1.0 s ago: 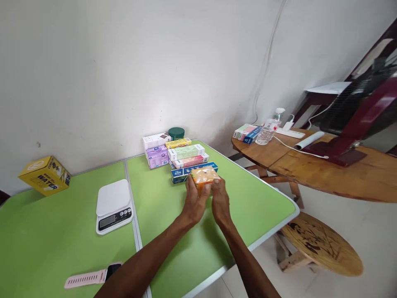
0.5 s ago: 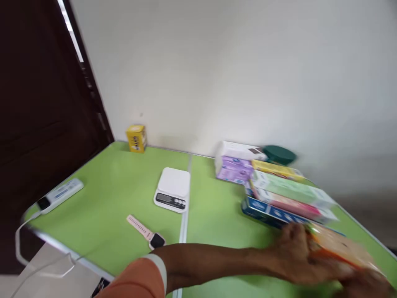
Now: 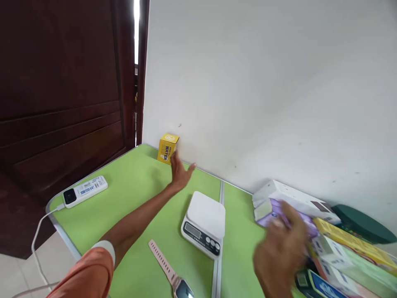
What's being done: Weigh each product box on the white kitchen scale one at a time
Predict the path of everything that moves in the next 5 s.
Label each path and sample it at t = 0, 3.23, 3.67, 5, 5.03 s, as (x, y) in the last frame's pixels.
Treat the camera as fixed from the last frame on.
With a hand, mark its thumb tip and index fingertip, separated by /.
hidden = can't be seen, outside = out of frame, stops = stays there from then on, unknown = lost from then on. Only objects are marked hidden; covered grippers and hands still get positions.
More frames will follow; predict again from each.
yellow WATER box: (167, 148) (167, 148) (204, 184) outside outside
left hand: (196, 165)/(180, 149) (178, 190)/(177, 187) (210, 197)/(209, 184) outside outside
right hand: (255, 201)/(255, 186) (253, 240)/(241, 226) (232, 213)/(233, 198) outside outside

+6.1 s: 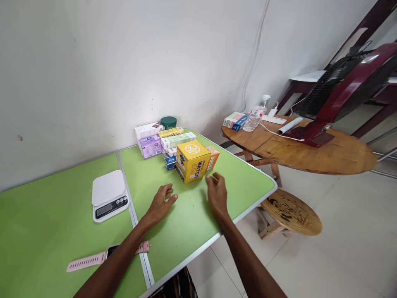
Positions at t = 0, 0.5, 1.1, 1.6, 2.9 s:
small orange box: (213, 156) (213, 157) (221, 180) (158, 192) (93, 179)
left hand: (178, 194)/(174, 186) (211, 190)/(207, 177) (210, 198)/(198, 179) unknown
right hand: (206, 175)/(210, 172) (225, 144)/(205, 150) (218, 189)/(227, 186) (158, 207)/(161, 187) (147, 184)/(150, 177)

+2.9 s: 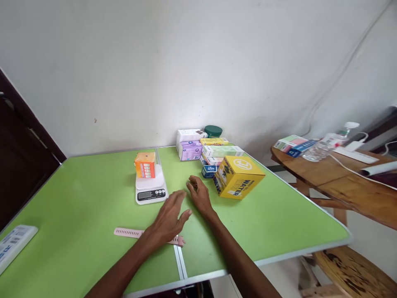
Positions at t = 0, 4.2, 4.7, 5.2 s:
yellow WATER box: (238, 176) (157, 159) (147, 163) (147, 163)
left hand: (187, 208)/(186, 192) (162, 174)/(148, 162) (137, 169)/(132, 164) (113, 174)/(121, 174)
right hand: (185, 183)/(187, 178) (160, 172)/(159, 169) (164, 170)/(162, 165) (173, 170)/(169, 176)

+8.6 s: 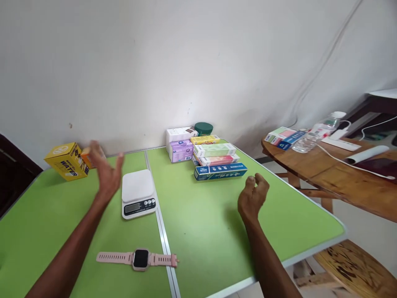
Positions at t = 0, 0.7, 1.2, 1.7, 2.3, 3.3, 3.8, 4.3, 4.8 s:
long blue toothpaste box: (220, 171) (216, 178) (146, 177) (138, 181) (138, 181) (78, 185) (82, 181) (78, 179) (78, 179)
left hand: (125, 153)/(97, 140) (206, 181)/(186, 172) (132, 189)/(114, 177) (106, 190)/(103, 186) (103, 193)/(104, 187) (57, 190)/(48, 192) (77, 186)/(49, 187) (76, 181)/(55, 184) (198, 162)/(183, 152)
right hand: (254, 175)/(255, 172) (249, 178)/(239, 177) (174, 181)/(173, 172) (172, 181)/(169, 179) unknown

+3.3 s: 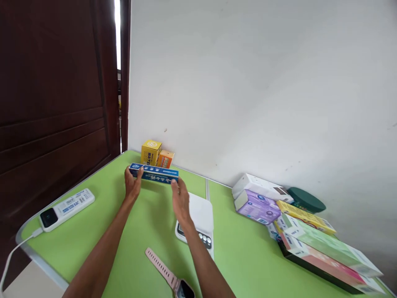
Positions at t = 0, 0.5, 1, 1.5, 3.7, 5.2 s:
long pale green and white box: (328, 244) (328, 244) (328, 244) (328, 244) (328, 244) (152, 161)
left hand: (141, 168)/(133, 165) (145, 171)/(130, 160) (153, 170)/(138, 162) (293, 240)/(266, 210) (168, 195)/(166, 190) (143, 158)/(133, 154)
right hand: (175, 180)/(173, 177) (163, 175)/(164, 174) (248, 236)/(254, 223) outside (240, 229)/(227, 220) unknown

